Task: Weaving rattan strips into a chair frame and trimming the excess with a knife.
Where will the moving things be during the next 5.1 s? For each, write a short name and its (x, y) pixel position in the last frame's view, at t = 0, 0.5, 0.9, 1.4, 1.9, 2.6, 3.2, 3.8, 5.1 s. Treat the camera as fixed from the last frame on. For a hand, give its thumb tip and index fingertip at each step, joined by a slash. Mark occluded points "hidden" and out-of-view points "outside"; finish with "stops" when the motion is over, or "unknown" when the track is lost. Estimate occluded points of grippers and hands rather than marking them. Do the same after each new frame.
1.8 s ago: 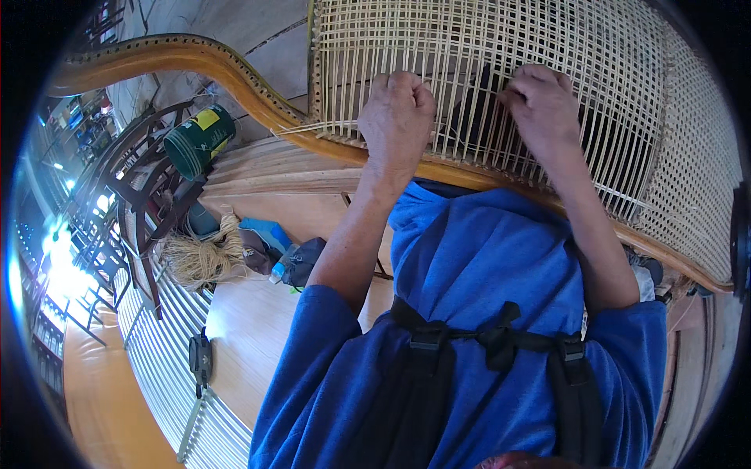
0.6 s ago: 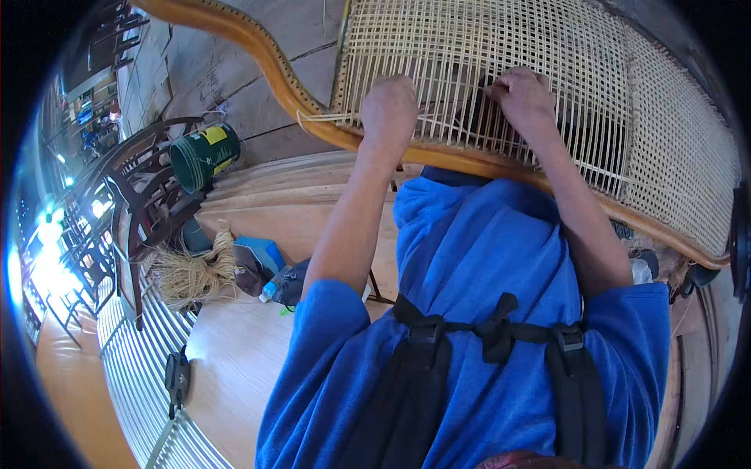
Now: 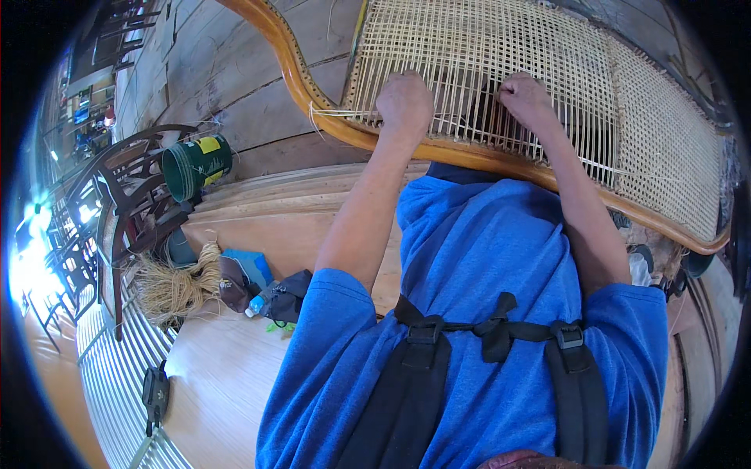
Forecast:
thin rattan weaving strip: (465, 87) (465, 85) (459, 86) (454, 86) (448, 85) (446, 82) (445, 88) hidden (453, 73)
left hand: (417, 85)/(411, 85) (420, 80)/(421, 78) (419, 74)/(418, 74) (413, 87)/(412, 93) (404, 85)/(401, 89) (400, 83)/(398, 87) (404, 87)/(404, 90) (405, 76)/(405, 74) (365, 61)/(356, 58)
right hand: (497, 94)/(501, 93) (500, 96)/(505, 95) (494, 92)/(494, 90) (494, 96)/(491, 92) (492, 88)/(491, 85) (494, 88)/(490, 85) (488, 88)/(489, 83) (495, 75)/(499, 73) (619, 236)/(616, 228)

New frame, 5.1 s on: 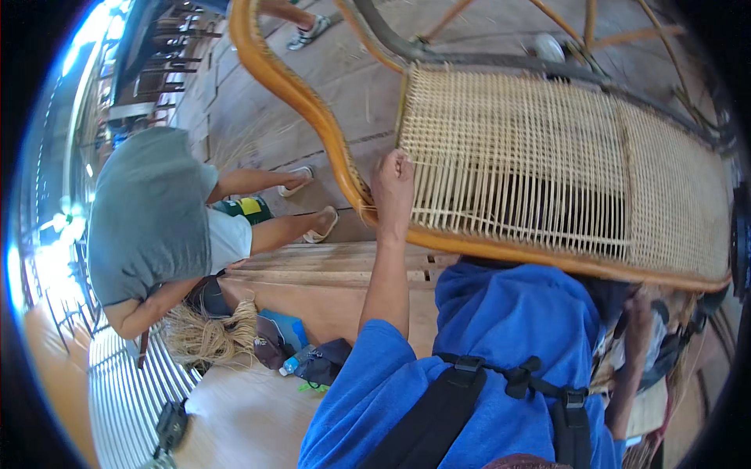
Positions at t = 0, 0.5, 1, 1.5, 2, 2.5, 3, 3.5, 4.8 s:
small knife with dark handle: hidden (549, 218) (522, 208) (518, 194) (497, 181) (535, 201) (536, 170) (573, 223) (572, 210)
thin rattan weaving strip: (481, 168) (478, 175) (459, 177) (466, 179) (464, 177) (469, 183) (469, 183) (478, 188) (548, 180)
left hand: (405, 157)/(397, 153) (411, 169)/(401, 165) (398, 167)/(396, 169) (415, 174)/(409, 172) (415, 171)/(409, 173) (408, 173)/(402, 177) (410, 174)/(406, 176) (407, 171)/(402, 176) (539, 179)/(543, 174)
right hand: (630, 301)/(628, 293) (537, 228)/(534, 210) (529, 218)/(531, 216) (528, 191)/(526, 193) (505, 186)/(506, 186) (545, 201)/(541, 199) (552, 165)/(547, 161) (583, 226)/(581, 223) (571, 218)/(565, 214)

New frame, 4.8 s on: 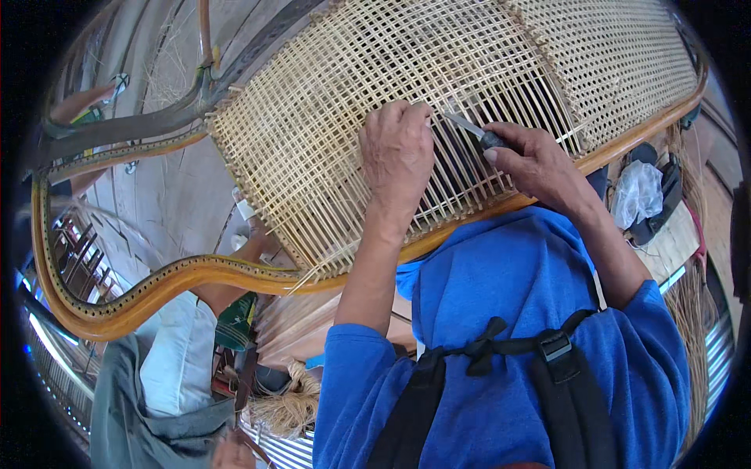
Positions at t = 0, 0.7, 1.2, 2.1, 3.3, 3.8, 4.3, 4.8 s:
small knife with dark handle: (487, 138) (537, 111) (341, 191) (314, 188) (333, 181) (325, 188) (346, 180) (351, 181)
thin rattan weaving strip: (434, 115) (415, 133) (332, 180) (328, 184) hidden hidden hidden hidden
left hand: (422, 123)/(424, 112) (410, 158)/(404, 137) (277, 217)/(271, 221) (298, 215)/(268, 216) (314, 199)/(264, 207) (307, 203)/(265, 209) (316, 196)/(263, 210) (319, 196)/(265, 211)
right hand: (491, 155)/(481, 143) (536, 115)/(526, 100) (353, 205)/(350, 186) (321, 194)/(310, 182) (341, 194)/(358, 184) (329, 197)/(350, 197) (350, 189)/(369, 186) (358, 188)/(383, 195)

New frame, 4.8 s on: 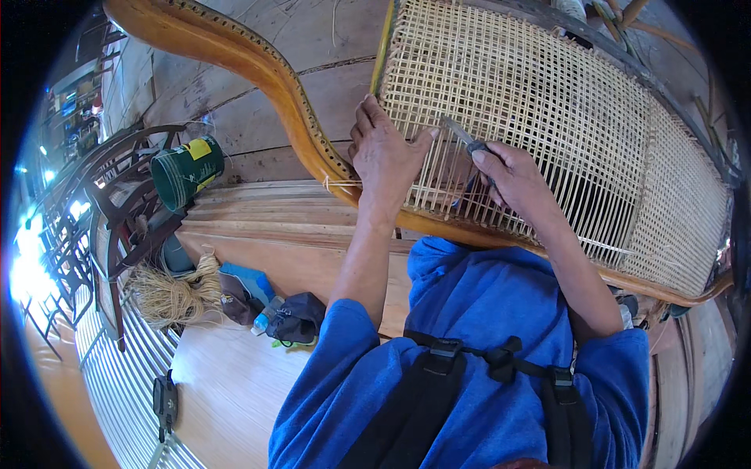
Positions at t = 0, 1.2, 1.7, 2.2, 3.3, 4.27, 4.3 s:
small knife with dark handle: (473, 144) (518, 192) (514, 169) (507, 176) (515, 162) (568, 285) (572, 283)
left hand: (424, 130)/(369, 98) (421, 147)/(383, 118) (474, 160)/(453, 122) (472, 158)/(455, 123) (480, 154)/(460, 122) (421, 149)/(419, 138) (421, 149)/(417, 139)
right hand: (476, 154)/(483, 175) (522, 200)/(523, 193) (521, 172)/(526, 178) (512, 172)/(510, 191) (520, 161)/(515, 174) (566, 303)/(574, 288) (568, 302)/(576, 287)

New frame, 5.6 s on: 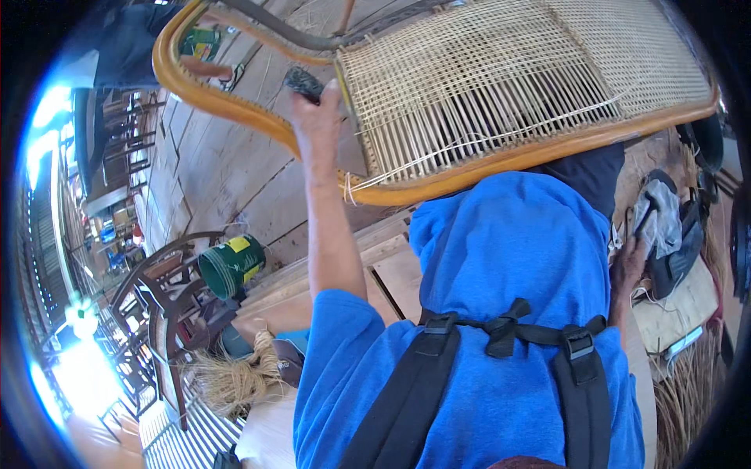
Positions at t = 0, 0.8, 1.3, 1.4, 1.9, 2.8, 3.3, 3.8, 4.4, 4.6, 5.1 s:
awl with dark wrapped handle: (310, 88) (347, 85) (346, 92) (346, 93) (342, 95) (343, 86) (349, 77) (347, 83) (347, 92) (351, 91) (354, 90)
left hand: (335, 80)/(327, 87) (362, 82)/(358, 92) (358, 85)/(357, 94) (360, 88)/(358, 96) (355, 90)/(353, 98) (352, 79)/(353, 90) (361, 70)/(360, 78) (362, 76)/(360, 88) (361, 86)/(362, 96) (363, 85)/(364, 92) (367, 84)/(366, 92)
right hand: (633, 236)/(639, 226) (420, 130)/(432, 144) (427, 132)/(435, 149) (428, 130)/(436, 149) (425, 132)/(427, 150) (412, 123)/(418, 142) (427, 108)/(429, 125) (432, 121)/(436, 139) (430, 126)/(431, 142) (423, 134)/(427, 150) (430, 125)/(432, 142)

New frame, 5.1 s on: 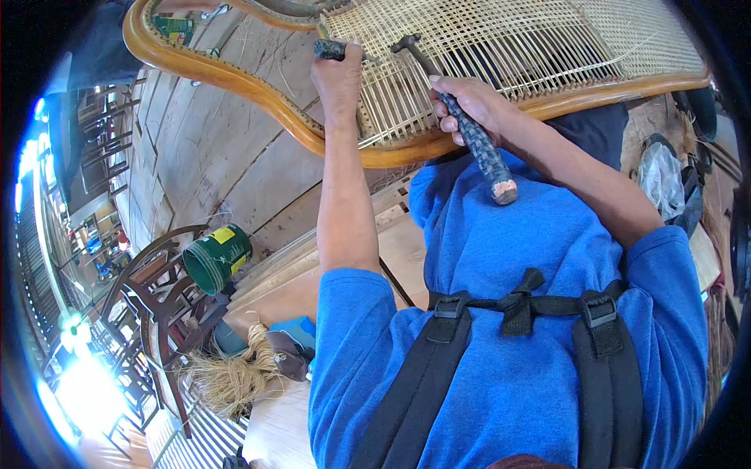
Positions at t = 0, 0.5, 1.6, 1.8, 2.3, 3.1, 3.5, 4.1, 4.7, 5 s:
hammer with patterned wrapped handle: (458, 116) (463, 116) (461, 110) (461, 109) (458, 113) (464, 115) (463, 108) (449, 92) (442, 96) (453, 98)
left hand: (355, 43)/(353, 54) (357, 47)/(358, 55) (351, 41)/(352, 54) (350, 43)/(351, 56) (356, 42)/(355, 55) (356, 40)/(355, 53) (354, 32)/(353, 43) (351, 35)/(351, 43) (353, 28)/(351, 39) (351, 37)/(349, 45)
right hand: (430, 80)/(433, 99) (431, 82)/(434, 102) (434, 74)/(439, 94) (433, 74)/(437, 94) (427, 77)/(431, 97) (435, 79)/(439, 100) (433, 73)/(436, 93) (423, 66)/(429, 85) (421, 67)/(423, 85) (431, 67)/(434, 88)

